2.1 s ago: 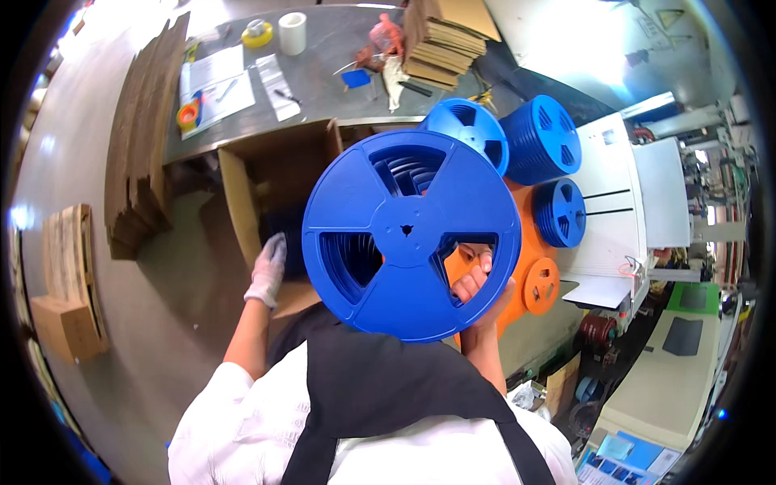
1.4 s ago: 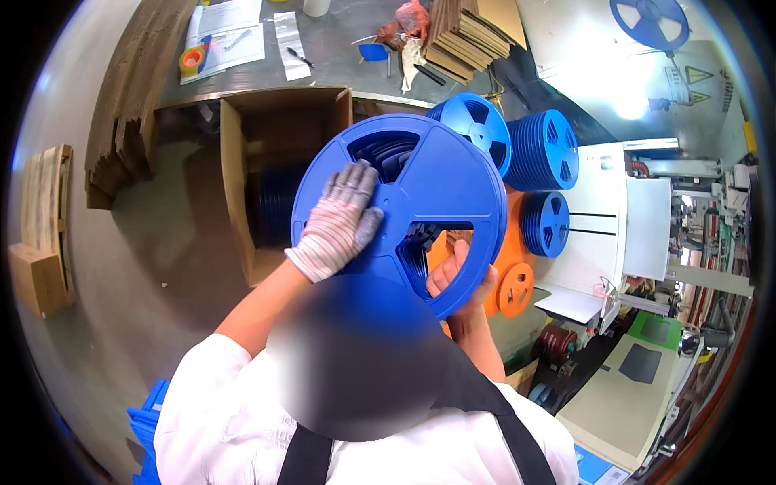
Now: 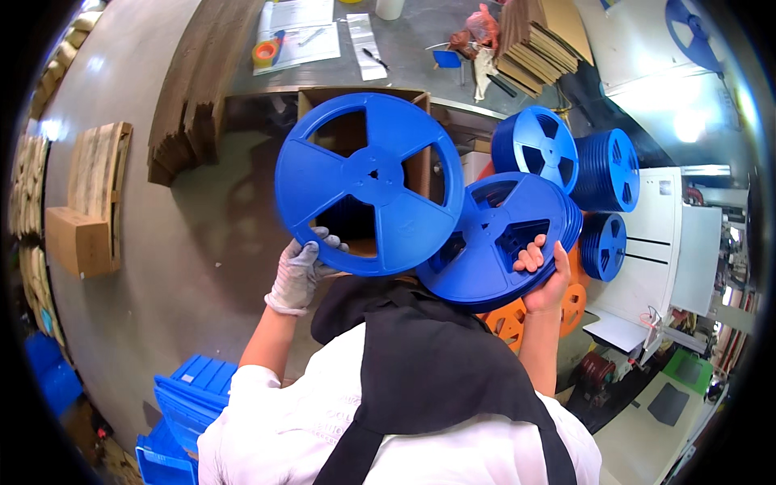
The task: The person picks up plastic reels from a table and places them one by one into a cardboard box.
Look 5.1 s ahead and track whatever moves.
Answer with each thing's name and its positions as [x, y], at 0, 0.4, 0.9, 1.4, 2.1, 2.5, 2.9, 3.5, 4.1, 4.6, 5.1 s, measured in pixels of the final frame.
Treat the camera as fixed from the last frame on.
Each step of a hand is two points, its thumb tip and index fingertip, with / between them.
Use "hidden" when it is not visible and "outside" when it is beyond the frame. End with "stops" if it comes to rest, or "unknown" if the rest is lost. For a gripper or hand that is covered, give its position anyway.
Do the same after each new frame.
stack of blue plastic reels: [497, 240] [494, 245] [506, 234] [473, 232] [482, 237] [481, 238] [479, 238] [483, 230] [498, 244] [495, 240] [504, 224]
blue plastic reel: [370, 182] [323, 186] hidden hidden hidden hidden hidden hidden hidden hidden hidden
blue plastic reel: [489, 235] [484, 242] [498, 231] [472, 230] [481, 233] [477, 236] [477, 234] [477, 224] [386, 188] [313, 180] hidden
blue plastic reel: hidden hidden hidden hidden hidden hidden hidden hidden [489, 240] [488, 236] [497, 220]
left hand: [315, 243]/[323, 231] [311, 221]/[310, 214] [343, 213]/[326, 195] [488, 250]/[501, 205] [463, 254]/[475, 218] [443, 240]/[442, 207] [482, 236]/[496, 200] [398, 270]/[416, 253] [329, 244]/[335, 235] [315, 217]/[313, 211] [343, 217]/[329, 199]
right hand: [560, 242]/[543, 241] [543, 249]/[529, 249] [565, 274]/[550, 272] [576, 284]/[543, 292] [575, 291]/[539, 298] [575, 290]/[540, 298] [574, 283]/[538, 291] [577, 219]/[540, 209] [555, 241]/[536, 234] [543, 247]/[527, 244] [582, 265]/[553, 261]

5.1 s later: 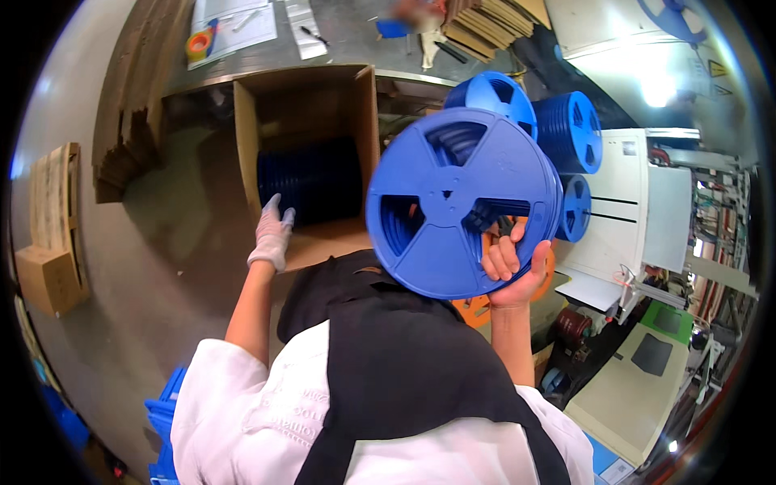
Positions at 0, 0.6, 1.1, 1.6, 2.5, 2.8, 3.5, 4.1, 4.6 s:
stack of blue plastic reels: [462, 202] [423, 209] [426, 214] [444, 206] [459, 232] [458, 235] [439, 215] [445, 217] [446, 216]
blue plastic reel: [455, 199] [421, 205] [425, 210] [436, 200] [294, 192] [254, 172] [258, 169] [272, 174] [265, 192]
blue plastic reel: hidden hidden hidden hidden [452, 226] [449, 229] [429, 214] stops
left hand: [291, 209]/[274, 192] [460, 256]/[479, 209] [428, 221]/[441, 178] [362, 266]/[375, 236] [289, 224]/[289, 217] [267, 213]/[263, 210] [264, 205]/[259, 203] [276, 204]/[277, 206] [278, 233]/[262, 222]
right hand: [553, 241]/[520, 239] [548, 252]/[509, 266] [545, 243]/[505, 256] [552, 196]/[513, 197] [510, 225]/[487, 231] [503, 234]/[480, 240] [473, 239]/[453, 242] [478, 242]/[460, 243] [495, 238]/[468, 233]

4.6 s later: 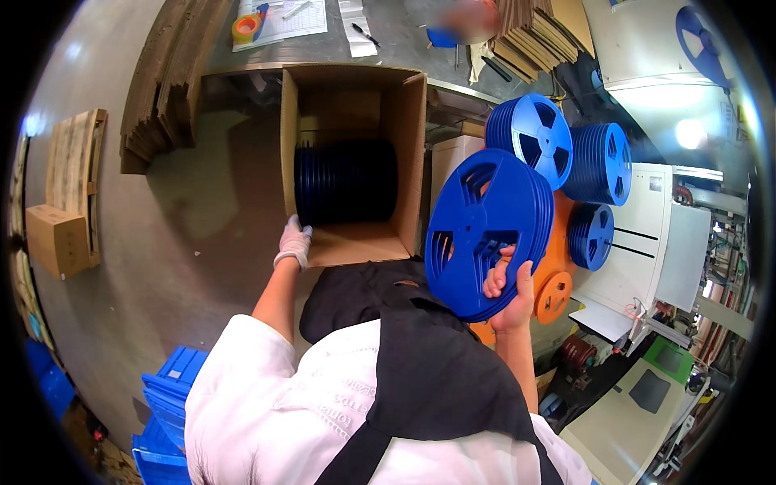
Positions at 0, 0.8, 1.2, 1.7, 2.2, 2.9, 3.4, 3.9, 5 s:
stack of blue plastic reels: [489, 234] [479, 225] [464, 232] [484, 248] [502, 244] [492, 236] [514, 223] [507, 217] [499, 238]
blue plastic reel: [478, 232] [475, 224] [461, 230] [480, 243] [497, 236] [331, 199] [331, 194] [307, 191] [337, 176]
blue plastic reel: hidden hidden hidden hidden hidden [486, 231] [507, 216] [508, 213] [500, 236]
left hand: [309, 228]/[293, 215] [323, 202]/[317, 187] [432, 223]/[430, 183] [430, 271]/[445, 234] [415, 242]/[418, 221] [314, 211]/[364, 199] [309, 200]/[363, 188] [268, 214]/[320, 189] [337, 181]/[356, 182]
right hand: [533, 261]/[507, 253] [580, 284]/[553, 281] [572, 279]/[540, 278] [576, 294]/[550, 291] [583, 288]/[555, 278] [537, 247]/[526, 226] [581, 251]/[558, 227] [591, 279]/[573, 249] [577, 287]/[561, 262]

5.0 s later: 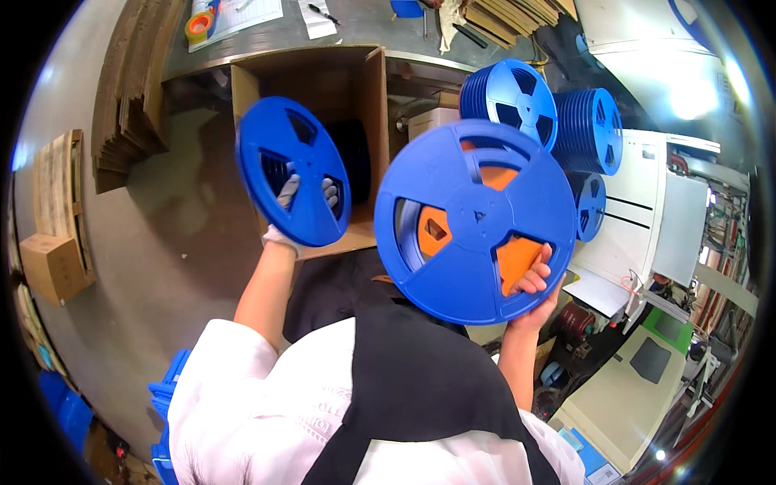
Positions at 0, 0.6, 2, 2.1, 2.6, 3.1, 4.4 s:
stack of blue plastic reels: [475, 222] [489, 233] [439, 229] [436, 223] [452, 196] hidden hidden
blue plastic reel: [296, 170] [341, 133] hidden hidden hidden hidden hidden
blue plastic reel: [477, 219] [488, 231] [433, 225] [433, 219] [396, 187] [307, 189] [286, 194]
blue plastic reel: hidden hidden hidden hidden [452, 196] [473, 208] [466, 207]
left hand: [295, 176]/[318, 173] [344, 132]/[354, 137] [384, 216]/[382, 189] [333, 186]/[323, 169] [397, 209]/[397, 181] [280, 195]/[346, 183] [280, 200]/[314, 186]
right hand: [564, 274]/[546, 246] [568, 268]/[547, 250] [545, 255]/[517, 266] [551, 252]/[521, 259] [472, 247]/[450, 213] [539, 233]/[516, 224] [539, 252]/[526, 241]

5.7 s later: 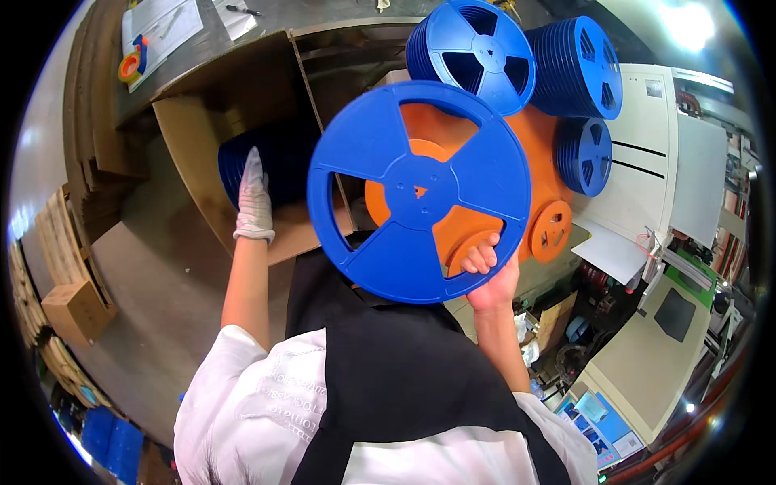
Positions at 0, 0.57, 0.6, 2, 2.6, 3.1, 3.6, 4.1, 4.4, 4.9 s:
blue plastic reel: hidden hidden hidden hidden [294, 93] [298, 85] [288, 103] [352, 208] [356, 197] [366, 189]
blue plastic reel: [420, 192] [352, 237] [346, 237] [232, 200] [253, 257] [254, 256] [230, 178] [279, 111] hidden hidden
left hand: [256, 162]/[258, 149] [362, 234]/[352, 186] [368, 244]/[359, 194] [211, 210]/[264, 179] [251, 270]/[279, 251] [254, 269]/[280, 250] [233, 185]/[256, 173] [280, 109]/[297, 116] [275, 131]/[278, 136] [307, 214]/[291, 188]
right hand: [520, 236]/[497, 241] [474, 261]/[445, 286] [472, 258]/[441, 285] [423, 211]/[407, 200] [307, 112]/[316, 99] [305, 94]/[313, 84] [302, 123]/[307, 117] [383, 264]/[392, 261] [399, 256]/[404, 252] [433, 255]/[432, 253]

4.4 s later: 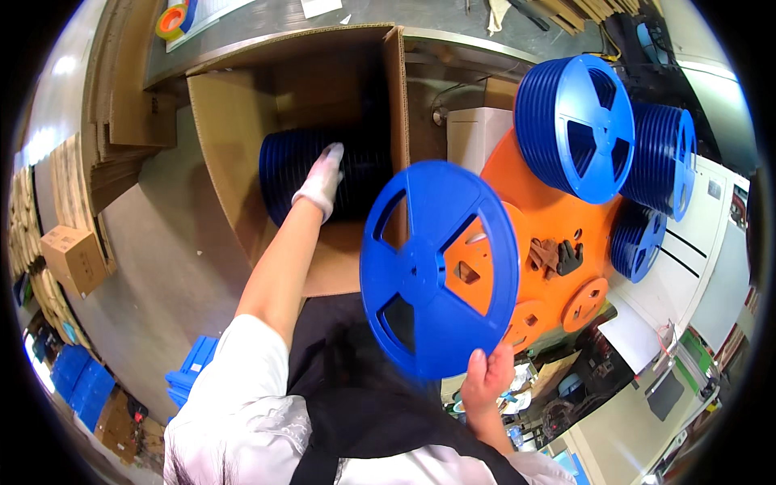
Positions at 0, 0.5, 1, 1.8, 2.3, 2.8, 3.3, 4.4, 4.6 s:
blue plastic reel: [436, 269] [470, 288] [398, 292] [348, 294] [324, 252] [286, 225] [313, 200] [303, 160] [324, 130]
left hand: [338, 144]/[337, 146] [375, 280]/[358, 240] [384, 313]/[414, 276] [295, 274]/[384, 261] [275, 246]/[343, 230] [263, 248]/[307, 220] [315, 230]/[291, 192] [304, 167]/[318, 156] [320, 133]/[339, 127]
right hand: [473, 352]/[478, 347] [520, 374]/[518, 370] [364, 404]/[374, 404] [495, 363]/[514, 350] [477, 227]/[500, 214] [477, 195]/[510, 196] [479, 201]/[510, 200] [478, 202]/[509, 202] unknown

